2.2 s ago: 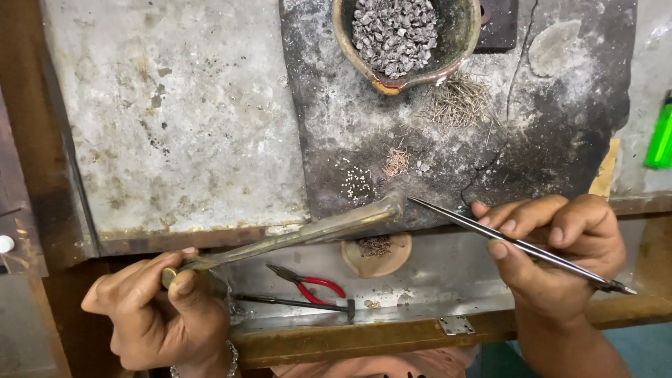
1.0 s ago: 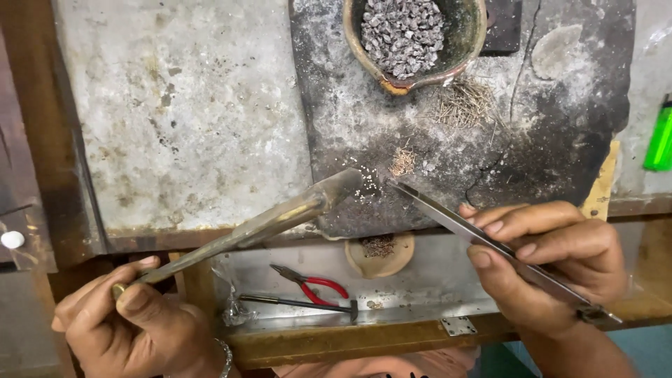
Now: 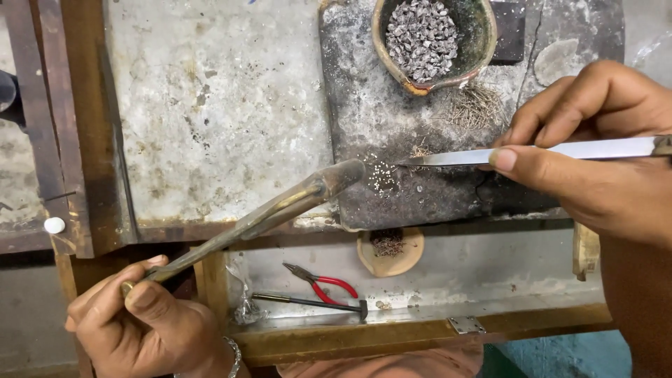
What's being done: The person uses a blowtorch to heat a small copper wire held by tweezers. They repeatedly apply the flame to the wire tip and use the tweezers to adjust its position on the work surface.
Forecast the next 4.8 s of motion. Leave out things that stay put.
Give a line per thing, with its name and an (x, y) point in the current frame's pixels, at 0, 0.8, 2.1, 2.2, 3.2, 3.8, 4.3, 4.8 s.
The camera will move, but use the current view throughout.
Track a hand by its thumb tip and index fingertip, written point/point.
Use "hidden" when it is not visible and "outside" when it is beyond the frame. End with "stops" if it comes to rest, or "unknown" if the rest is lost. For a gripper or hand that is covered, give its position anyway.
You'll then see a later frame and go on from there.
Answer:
brass blowtorch: (248, 225) (254, 222) (314, 227) (313, 226) (304, 234) (313, 234) (317, 233) (305, 233)
long steel tweezers: (541, 153) (540, 127) (533, 235) (531, 233) (524, 235) stops
tiny metal bead: hidden (396, 167) (422, 190) (421, 188) hidden hidden hidden hidden
left hand: (132, 286)/(137, 275) (140, 279)/(143, 270) (218, 252)/(209, 247) (219, 252)/(211, 248) (207, 260)/(196, 253) (215, 257)/(206, 250) (220, 257)/(209, 250) (208, 255)/(200, 252)
right hand: (498, 153)/(555, 140) (499, 123)/(544, 120) (517, 244)/(552, 243) stops

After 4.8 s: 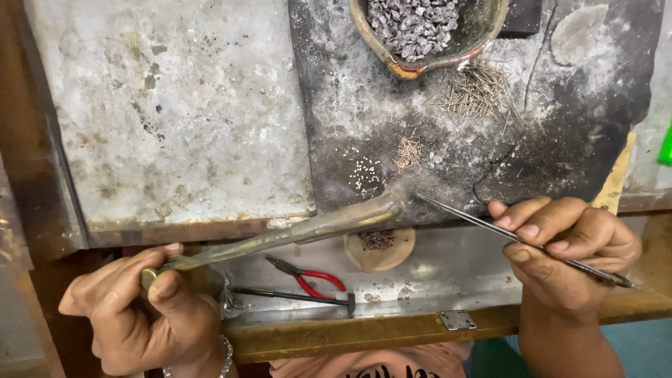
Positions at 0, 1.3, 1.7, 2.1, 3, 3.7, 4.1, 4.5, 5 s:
brass blowtorch: (278, 237) (288, 235) (291, 235) (281, 234) (290, 235) (292, 235) (292, 235) (290, 235) (275, 233)
left hand: (159, 270)/(157, 262) (169, 266)/(165, 257) (173, 268)/(167, 259) (164, 270)/(159, 261) (171, 265)/(166, 256) (175, 263)/(168, 256) (173, 267)/(167, 257) (171, 266)/(165, 256) (157, 271)/(151, 261)

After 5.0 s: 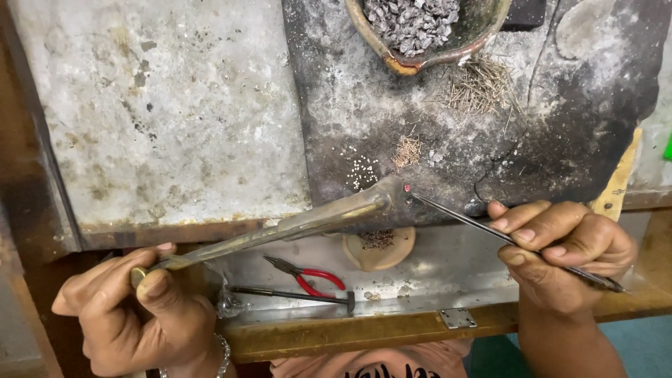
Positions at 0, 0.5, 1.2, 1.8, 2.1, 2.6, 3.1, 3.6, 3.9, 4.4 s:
brass blowtorch: (272, 233) (268, 231) (265, 229) (257, 229) (255, 230) (264, 229) (278, 231) (284, 228) (285, 231) (289, 246)
long steel tweezers: (520, 243) (520, 243) (617, 211) (569, 240) (581, 245) (585, 229) (565, 217) (529, 227) (507, 238) (500, 245)
short thin wire pin: hidden hidden (505, 123) (500, 121) (508, 122) (455, 189) (431, 167) (413, 166) (412, 170) (409, 175)
left hand: (150, 274)/(145, 263) (146, 274)/(137, 264) (145, 281)/(141, 264) (142, 287)/(136, 268) (139, 288)/(136, 270) (142, 274)/(142, 260) (154, 267)/(153, 260) (166, 264)/(163, 254) (166, 268)/(162, 257) (165, 286)/(157, 267)
right hand: (517, 261)/(548, 255) (512, 260)/(553, 256) (615, 214)/(663, 224) (596, 277)/(561, 234) (586, 305)/(573, 270) (594, 246)/(661, 237) (554, 225)/(610, 223) (521, 234)/(562, 237) (506, 243)/(552, 258) (494, 251)/(534, 265)

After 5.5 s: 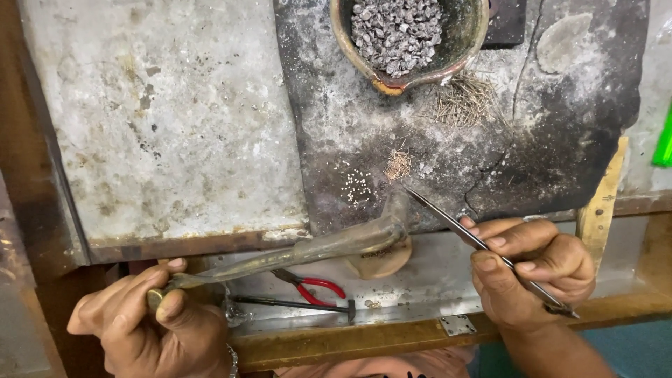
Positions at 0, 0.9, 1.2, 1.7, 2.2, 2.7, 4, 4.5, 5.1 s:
brass blowtorch: (286, 256) (289, 254) (289, 254) (289, 254) (290, 253) (271, 251) (253, 245) stops
long steel tweezers: (491, 252) (491, 252) (490, 252) (491, 253) (490, 252) (489, 252) (505, 316) (570, 224) (559, 198)
short thin wire pin: (402, 186) (402, 186) (402, 185) (403, 187) (403, 185) (401, 190) (398, 253) hidden hidden
left hand: (169, 298)/(157, 277) (169, 293)/(162, 278) (171, 295)/(161, 277) (167, 290)/(163, 275) (172, 294)/(164, 274) (156, 291)/(155, 277) (137, 309)/(134, 291) (136, 309)/(133, 288) (142, 308)/(140, 288)
right hand: (485, 259)/(521, 270) (483, 258)/(521, 271) (482, 257)/(520, 270) (483, 259)/(519, 269) (485, 260)/(524, 273) (483, 260)/(521, 271) (481, 324)/(522, 323) (556, 219)/(600, 227) (548, 197)/(597, 203)

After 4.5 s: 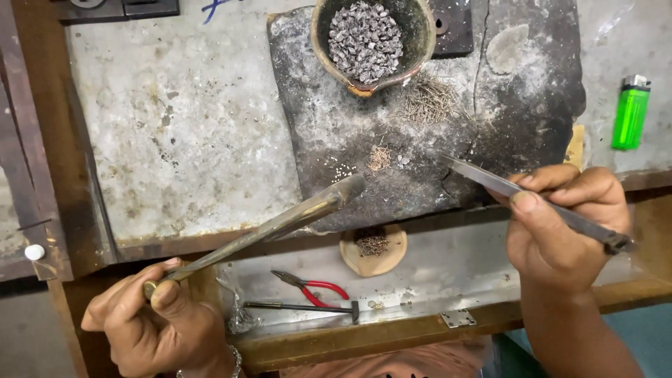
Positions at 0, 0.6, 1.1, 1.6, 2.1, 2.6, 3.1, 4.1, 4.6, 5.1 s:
brass blowtorch: (259, 233) (259, 233) (259, 233) (262, 235) (264, 235) (264, 235) (267, 235) (277, 239) (286, 241) (286, 249)
long steel tweezers: (537, 202) (523, 179) (534, 221) (531, 255) (508, 249) (508, 257) (529, 228) (498, 221) (490, 223) (487, 222)
short thin wire pin: hidden (427, 131) (429, 159) (415, 184) (408, 179) (404, 194) (407, 194) (397, 183) (391, 186) (389, 189)
left hand: (161, 286)/(156, 276) (166, 284)/(162, 276) (164, 283)/(159, 273) (159, 285)/(156, 276) (163, 281)/(159, 277) (166, 283)/(159, 278) (160, 280)/(161, 271) (176, 275)/(170, 267) (180, 267)/(180, 263) (184, 274)/(179, 268)
right hand: (524, 199)/(562, 201) (513, 178)/(556, 180) (522, 217)/(560, 224) (507, 259)/(549, 257) (482, 255)/(522, 261) (529, 284)/(514, 266) (516, 219)/(542, 230) (484, 226)/(522, 226) (476, 228)/(512, 229) (476, 229)/(510, 228)

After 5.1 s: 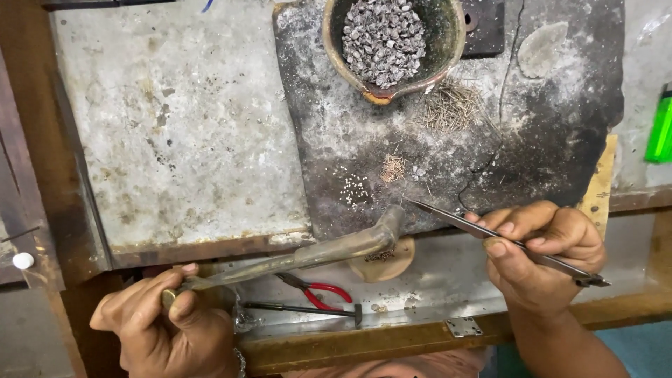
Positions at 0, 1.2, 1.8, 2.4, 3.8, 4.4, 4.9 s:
brass blowtorch: (290, 261) (292, 260) (292, 259) (292, 259) (260, 237) (265, 239) (263, 241)
long steel tweezers: (506, 240) (507, 243) (508, 242) (506, 242) (502, 305) (521, 250) (485, 290)
short thin wire pin: (400, 197) (403, 200) (403, 199) (402, 199) (390, 259) hidden hidden
left hand: (181, 291)/(176, 281) (179, 290)/(177, 280) (182, 292)/(177, 280) (183, 289)/(178, 279) (154, 300)/(152, 283) stops
right hand: (493, 247)/(532, 249) (493, 249)/(533, 252) (493, 245)/(532, 250) (493, 248)/(533, 252) (472, 309)/(506, 304) (496, 250)/(544, 254) (465, 305)/(504, 316)

